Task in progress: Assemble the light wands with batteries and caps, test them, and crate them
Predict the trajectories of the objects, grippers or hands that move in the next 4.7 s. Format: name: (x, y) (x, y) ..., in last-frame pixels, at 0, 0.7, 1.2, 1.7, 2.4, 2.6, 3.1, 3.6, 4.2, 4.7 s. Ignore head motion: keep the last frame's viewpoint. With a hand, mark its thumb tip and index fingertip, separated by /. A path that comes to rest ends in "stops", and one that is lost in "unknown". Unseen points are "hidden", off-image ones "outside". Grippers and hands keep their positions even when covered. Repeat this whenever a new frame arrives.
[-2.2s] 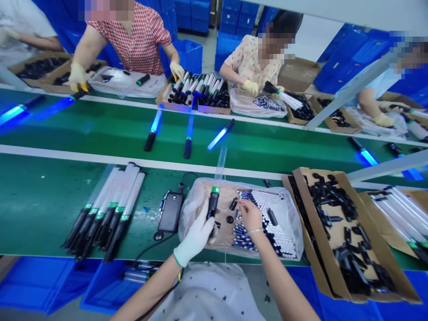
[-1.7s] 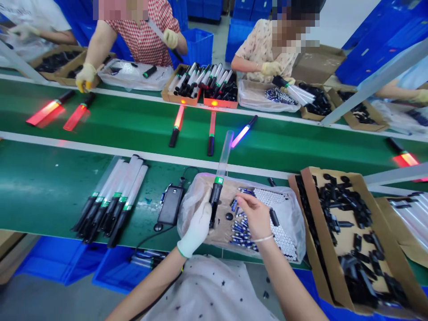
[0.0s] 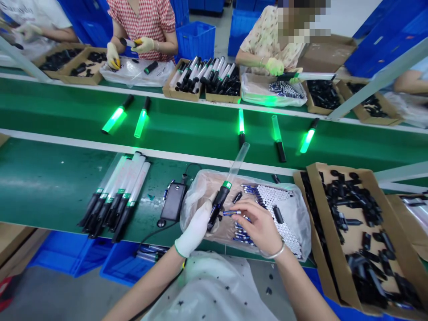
clear-tube light wand: (227, 185) (225, 191) (224, 195) (321, 193) (401, 188) (410, 189) (382, 189) (375, 183) (364, 170) (368, 166)
handful of blue batteries: (231, 213) (221, 230) hidden hidden hidden hidden hidden hidden hidden hidden
black battery cover: hidden hidden hidden hidden (397, 223) (396, 224) (366, 214) hidden hidden hidden
black battery cover: hidden hidden hidden hidden hidden hidden hidden hidden (361, 189) (334, 178)
right hand: (233, 215)/(230, 210) (204, 229)/(202, 219) (233, 261)/(228, 256) (362, 240)/(352, 231) (411, 224)/(391, 226) (400, 229)/(390, 233) (364, 218)/(365, 215) (366, 214)/(359, 210) (367, 195)/(364, 186) (339, 182)/(335, 174)

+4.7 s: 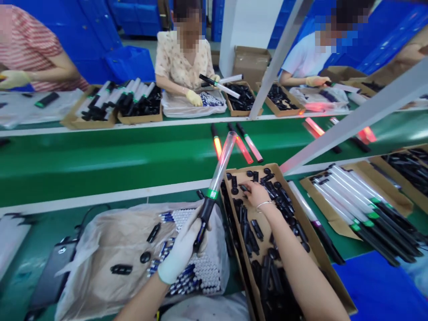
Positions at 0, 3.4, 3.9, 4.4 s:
clear-tube light wand: (211, 194) (67, 219) stops
handful of blue batteries: hidden (157, 227) outside outside
right hand: (249, 192)/(244, 183) (158, 238)/(154, 237) outside outside

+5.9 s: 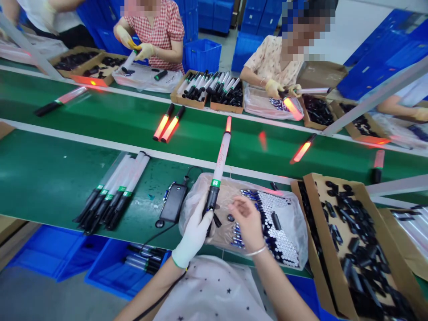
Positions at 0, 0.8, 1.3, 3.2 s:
handful of blue batteries: (234, 207) (224, 216) (213, 221) hidden
left hand: (214, 209)/(214, 199) (196, 201)/(206, 195) unknown
right hand: (233, 205)/(235, 200) (229, 209)/(227, 204) (205, 215)/(203, 211) (385, 206)/(378, 196)

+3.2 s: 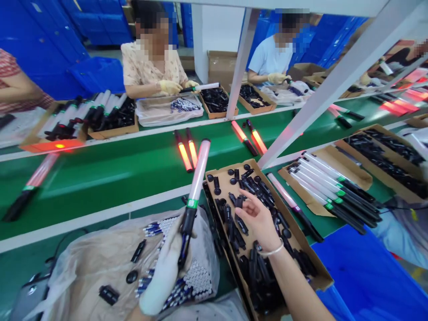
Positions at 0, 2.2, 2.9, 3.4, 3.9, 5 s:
white-tube light wand: hidden outside hidden hidden hidden (64, 291)
handful of blue batteries: hidden hidden (133, 285) (117, 299) outside outside
right hand: (236, 208)/(238, 193) (80, 313)/(107, 284) (129, 287)/(132, 277) (115, 301)/(114, 296) outside outside/(66, 308)

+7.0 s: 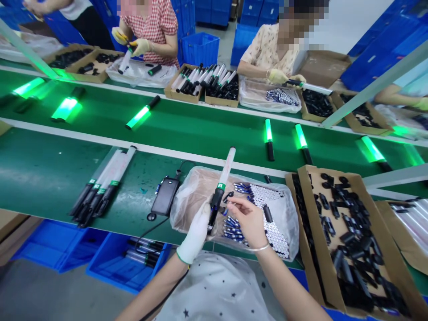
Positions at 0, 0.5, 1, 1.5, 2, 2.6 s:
white-tube light wand: hidden hidden (240, 178) (291, 176) (302, 177) (340, 180)
handful of blue batteries: (228, 206) (223, 219) hidden hidden hidden hidden
black battery cover: hidden hidden hidden hidden (348, 179) (372, 202)
right hand: (229, 203)/(227, 199) (211, 213)/(210, 209) (256, 213)/(254, 207) (362, 203)/(350, 200) (352, 176)/(347, 171) (384, 199)/(369, 198)

